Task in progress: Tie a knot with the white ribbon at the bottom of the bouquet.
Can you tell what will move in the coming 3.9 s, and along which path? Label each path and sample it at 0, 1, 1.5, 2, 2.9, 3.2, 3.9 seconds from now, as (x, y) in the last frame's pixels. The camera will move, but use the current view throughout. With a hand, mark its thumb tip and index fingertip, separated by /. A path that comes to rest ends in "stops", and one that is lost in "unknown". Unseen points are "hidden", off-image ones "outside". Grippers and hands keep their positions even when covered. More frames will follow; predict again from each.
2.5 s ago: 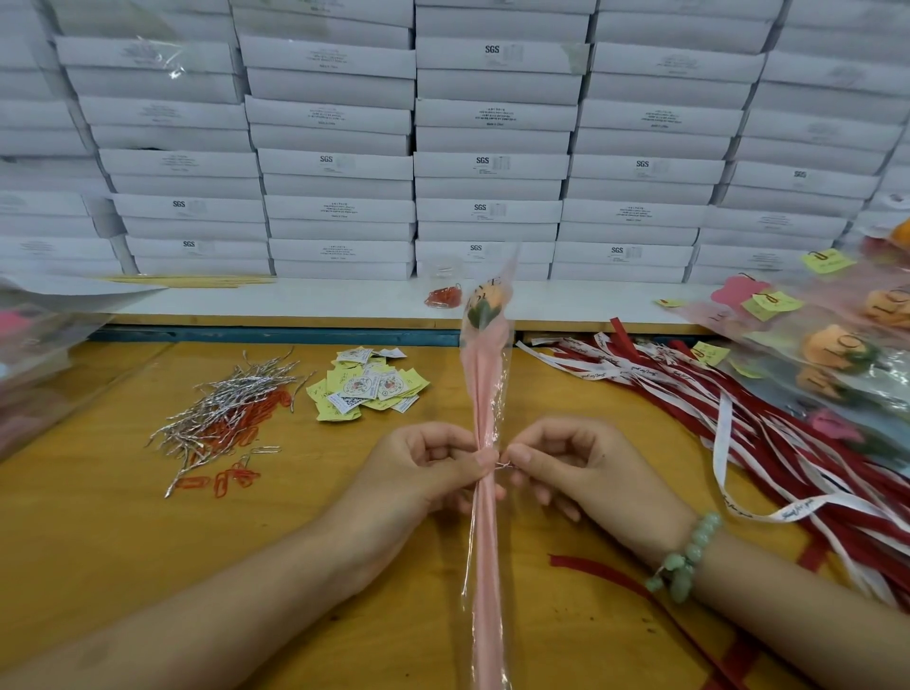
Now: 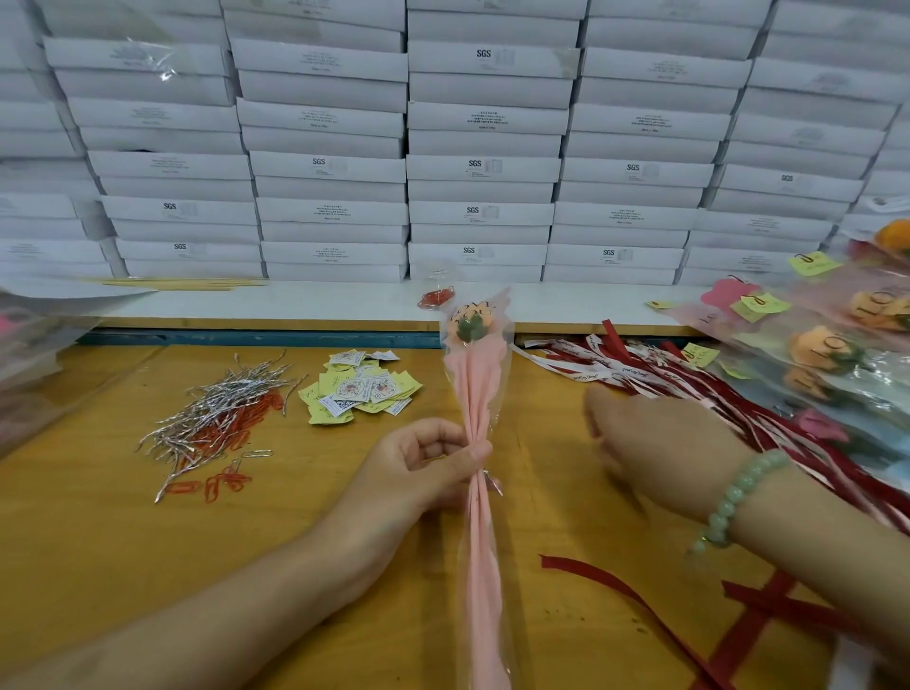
pink wrapped flower bouquet: (479, 462) hidden hidden hidden (460, 473) (494, 484) (489, 491)
white printed ribbon: hidden hidden hidden hidden (440, 521) (439, 407) (517, 477)

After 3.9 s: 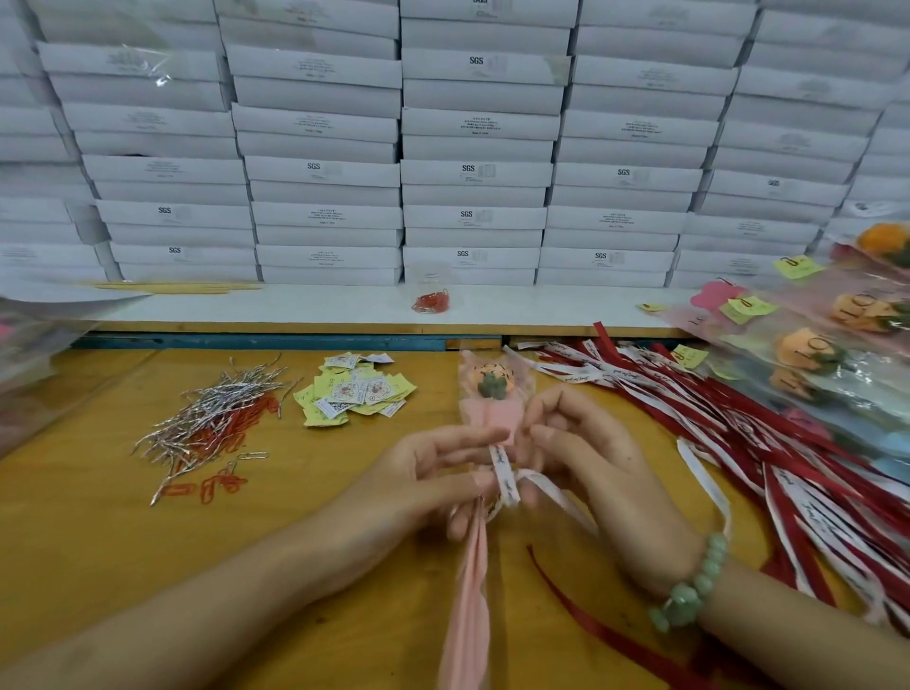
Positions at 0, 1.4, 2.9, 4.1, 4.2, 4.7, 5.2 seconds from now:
white printed ribbon: (508, 477) (466, 477) (516, 433) (474, 459) (477, 463) (485, 477) (494, 470)
left hand: (495, 483)/(509, 434) (478, 467)/(490, 442) (478, 465)/(494, 434) (474, 450)/(486, 428) (474, 456)/(483, 435) (492, 484)/(484, 455) (498, 501)/(493, 482)
right hand: (527, 430)/(523, 438) (500, 461)/(499, 469) (569, 383)/(566, 383) (509, 449)/(508, 454) (499, 454)/(497, 457) (478, 494)/(495, 469) (492, 476)/(508, 461)

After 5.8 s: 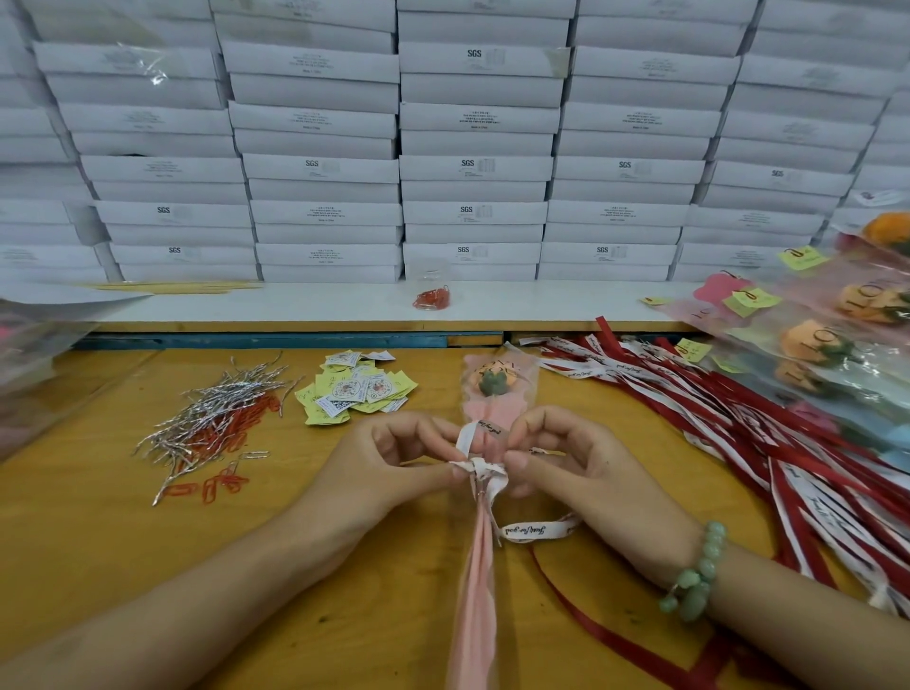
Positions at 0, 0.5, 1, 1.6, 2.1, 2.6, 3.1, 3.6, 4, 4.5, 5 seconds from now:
pink wrapped flower bouquet: (485, 491) (488, 492) (495, 492) (513, 490) (491, 489) (487, 491) (486, 493) (486, 493) (486, 493) (476, 493) (479, 497)
white printed ribbon: (485, 469) (490, 471) (488, 474) (499, 475) (488, 465) (488, 478) (480, 477) (482, 484) (490, 491) (483, 495) (479, 497)
left hand: (471, 477)/(469, 463) (482, 488)/(477, 474) (478, 470)/(467, 458) (486, 491)/(470, 479) (476, 471)/(461, 463) (455, 475)/(440, 479) (433, 427)/(408, 457) (345, 382)/(349, 357) (481, 478)/(456, 489) (475, 495)/(430, 516) (474, 432)/(498, 407)
right hand: (499, 464)/(502, 451) (504, 459)/(513, 447) (493, 488)/(502, 453) (501, 473)/(512, 462) (512, 451)/(505, 437) (534, 447)/(535, 439) (542, 471)/(535, 457) (548, 481)/(535, 464) (514, 475)/(517, 477) (511, 488)/(524, 503) (513, 496)/(525, 509)

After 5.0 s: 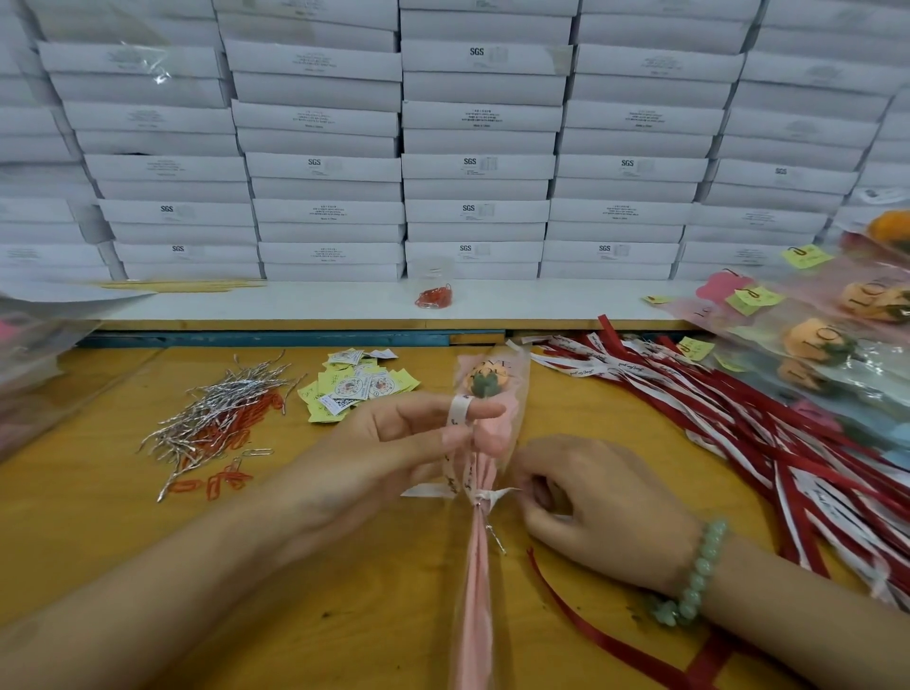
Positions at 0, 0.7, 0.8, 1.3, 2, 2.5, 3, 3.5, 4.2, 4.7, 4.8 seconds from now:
pink wrapped flower bouquet: (481, 494) (473, 495) (472, 495) (470, 494) (460, 491) (481, 484) (492, 488) (512, 488) (507, 487) (517, 484) (519, 484)
white printed ribbon: (481, 494) (481, 478) (478, 478) (479, 470) (470, 471) (481, 470) (495, 481) (509, 474) (500, 480) (508, 474) (510, 475)
left hand: (476, 429)/(501, 405) (475, 475)/(489, 489) (480, 483)/(499, 489) (495, 465)/(519, 496) (480, 462)/(479, 434) (480, 466)/(484, 452) (495, 480)/(500, 470) (503, 487)/(511, 483) (484, 478)/(501, 470) (494, 492)/(497, 486) (497, 496)/(498, 488)
right hand: (514, 493)/(527, 506) (503, 449)/(506, 447) (511, 442)/(501, 441) (498, 461)/(482, 448) (494, 462)/(493, 465) (491, 467)/(492, 469) (484, 488)/(498, 452) (496, 477)/(489, 454) (496, 464)/(492, 461) (508, 458)/(518, 436) (513, 455)/(520, 435)

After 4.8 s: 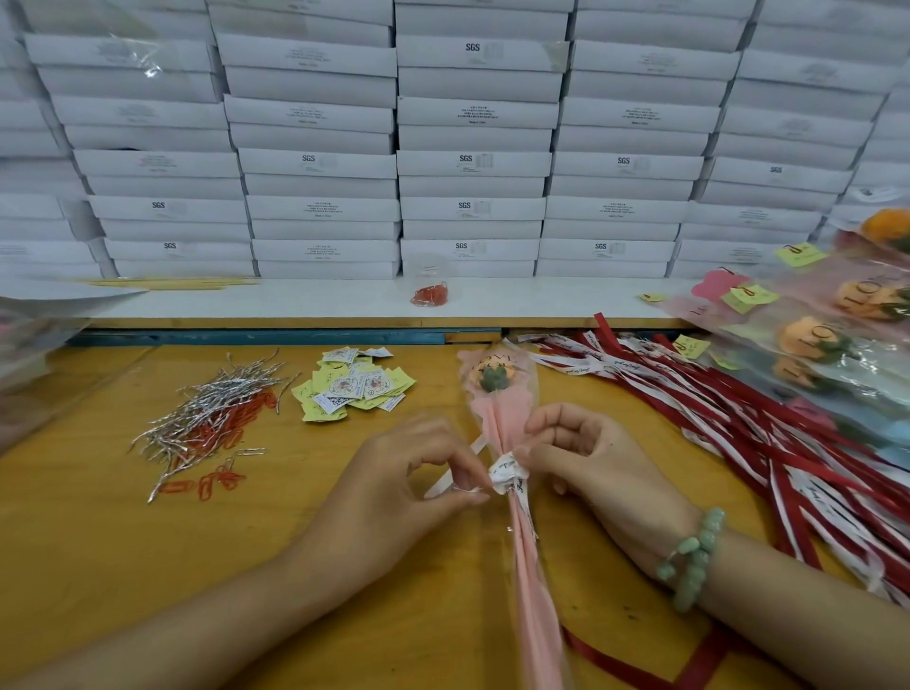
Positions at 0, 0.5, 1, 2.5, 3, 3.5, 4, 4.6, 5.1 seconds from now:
pink wrapped flower bouquet: (515, 484) (515, 485) (510, 488) (510, 489) (512, 489) (510, 488) (477, 530) stops
white printed ribbon: (506, 474) (505, 481) (504, 492) (505, 492) (508, 489) (505, 496) (488, 655) stops
left hand: (493, 495)/(493, 488) (485, 506)/(476, 485) (485, 522)/(489, 501) (486, 507)/(466, 511) (476, 516)/(458, 516) (488, 506)/(521, 457) (432, 435)/(452, 434) (347, 409)/(364, 383) (352, 413)/(369, 381)
right hand: (509, 454)/(517, 434) (533, 445)/(551, 421) (533, 436)/(534, 422) (510, 460)/(508, 465) (548, 455)/(524, 438) (538, 400)/(501, 428) (503, 481)/(479, 532) (517, 489)/(487, 538) (515, 475)/(489, 512)

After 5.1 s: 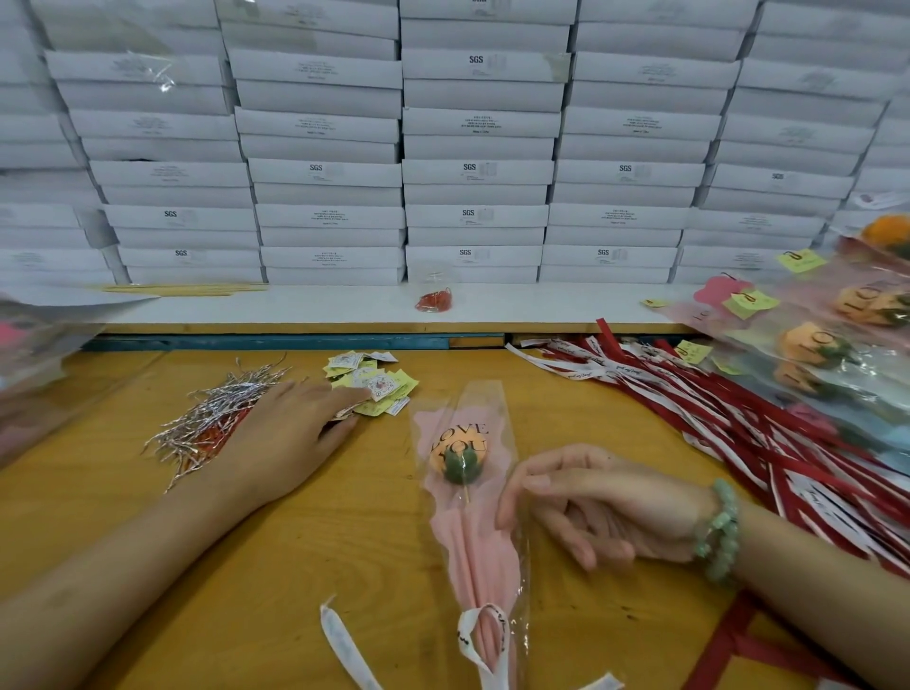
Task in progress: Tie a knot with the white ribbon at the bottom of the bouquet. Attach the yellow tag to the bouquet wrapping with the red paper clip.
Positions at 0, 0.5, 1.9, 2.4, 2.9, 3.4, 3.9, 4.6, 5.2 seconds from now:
yellow tag: hidden (340, 376) (491, 364) (501, 374) (500, 376) (498, 377) stops
left hand: (358, 416)/(374, 385) (340, 394)/(330, 378) (296, 352)/(313, 354) unknown
right hand: (516, 477)/(490, 513) (518, 479)/(491, 508) (501, 355)/(491, 352) (502, 361)/(490, 353) (501, 365)/(489, 360) (503, 369)/(490, 363) (500, 369)/(487, 363) stops

